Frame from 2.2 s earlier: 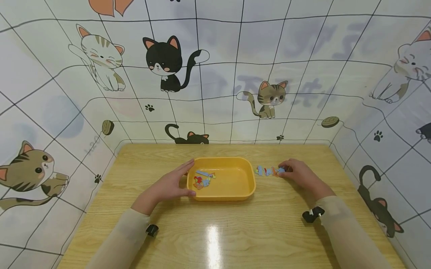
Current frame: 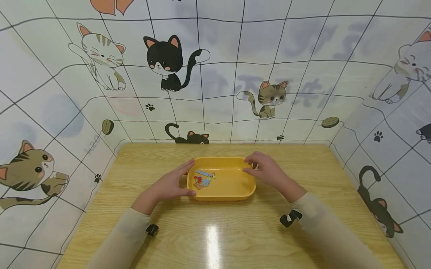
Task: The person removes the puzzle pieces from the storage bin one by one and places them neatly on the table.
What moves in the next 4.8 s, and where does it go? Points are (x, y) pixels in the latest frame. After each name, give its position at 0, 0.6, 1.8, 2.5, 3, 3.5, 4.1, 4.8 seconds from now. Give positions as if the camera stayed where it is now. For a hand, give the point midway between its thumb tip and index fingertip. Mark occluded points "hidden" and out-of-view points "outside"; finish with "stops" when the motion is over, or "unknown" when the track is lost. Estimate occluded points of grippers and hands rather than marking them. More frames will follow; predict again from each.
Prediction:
right hand: (247, 168) (228, 173) (212, 182) stops

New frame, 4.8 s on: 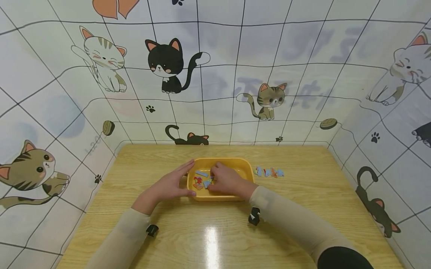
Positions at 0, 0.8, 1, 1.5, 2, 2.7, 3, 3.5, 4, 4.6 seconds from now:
blue and yellow puzzle piece: (209, 182) (219, 176) (224, 173) (236, 168) (254, 165) (273, 167) (278, 171) (284, 174) (287, 177) (288, 177)
right hand: (212, 184) (223, 178) (227, 175) (240, 170) (256, 168) (276, 169) (282, 172) (288, 174) (290, 178) (291, 179)

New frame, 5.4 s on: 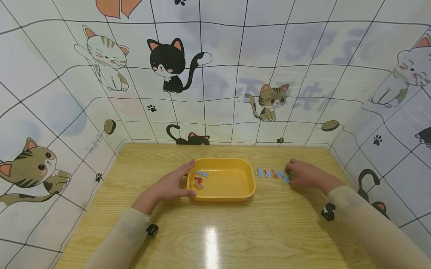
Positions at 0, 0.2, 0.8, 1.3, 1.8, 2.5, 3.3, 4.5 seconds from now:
right hand: (291, 179) (291, 178) (292, 178) (286, 172) (274, 170) (238, 173) (211, 182) (199, 190)

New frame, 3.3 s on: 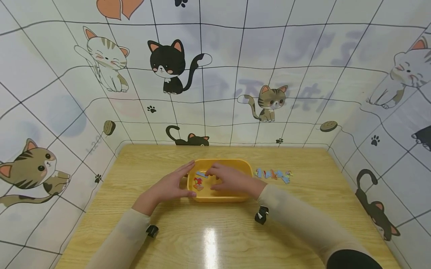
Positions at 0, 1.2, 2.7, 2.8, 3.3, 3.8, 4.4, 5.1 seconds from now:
orange puzzle piece: (198, 187) (199, 186) (222, 175) (227, 172) (241, 167) (255, 164) (275, 164) (295, 166)
right hand: (211, 183) (199, 190) (224, 177) (228, 174) (241, 168) (257, 167) (277, 165) (297, 167)

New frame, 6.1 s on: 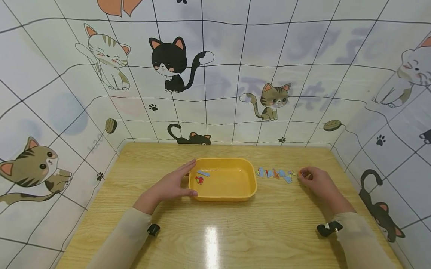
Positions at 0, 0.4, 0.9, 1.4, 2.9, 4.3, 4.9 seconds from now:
right hand: (302, 175) (301, 177) (301, 177) (300, 177) (233, 168) (202, 182) (202, 183)

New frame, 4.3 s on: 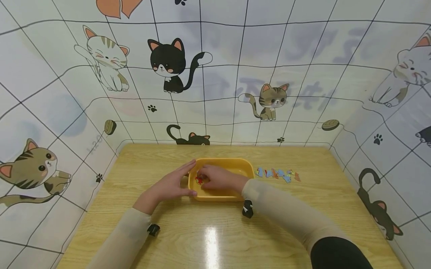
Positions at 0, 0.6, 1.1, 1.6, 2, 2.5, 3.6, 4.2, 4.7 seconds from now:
red puzzle piece: (200, 180) (200, 181) (200, 181) (203, 181) (211, 178) (219, 174) (240, 170) (254, 168) (266, 167)
right hand: (202, 183) (202, 183) (203, 183) (207, 183) (210, 180) (218, 176) (239, 172) (253, 168) (265, 167)

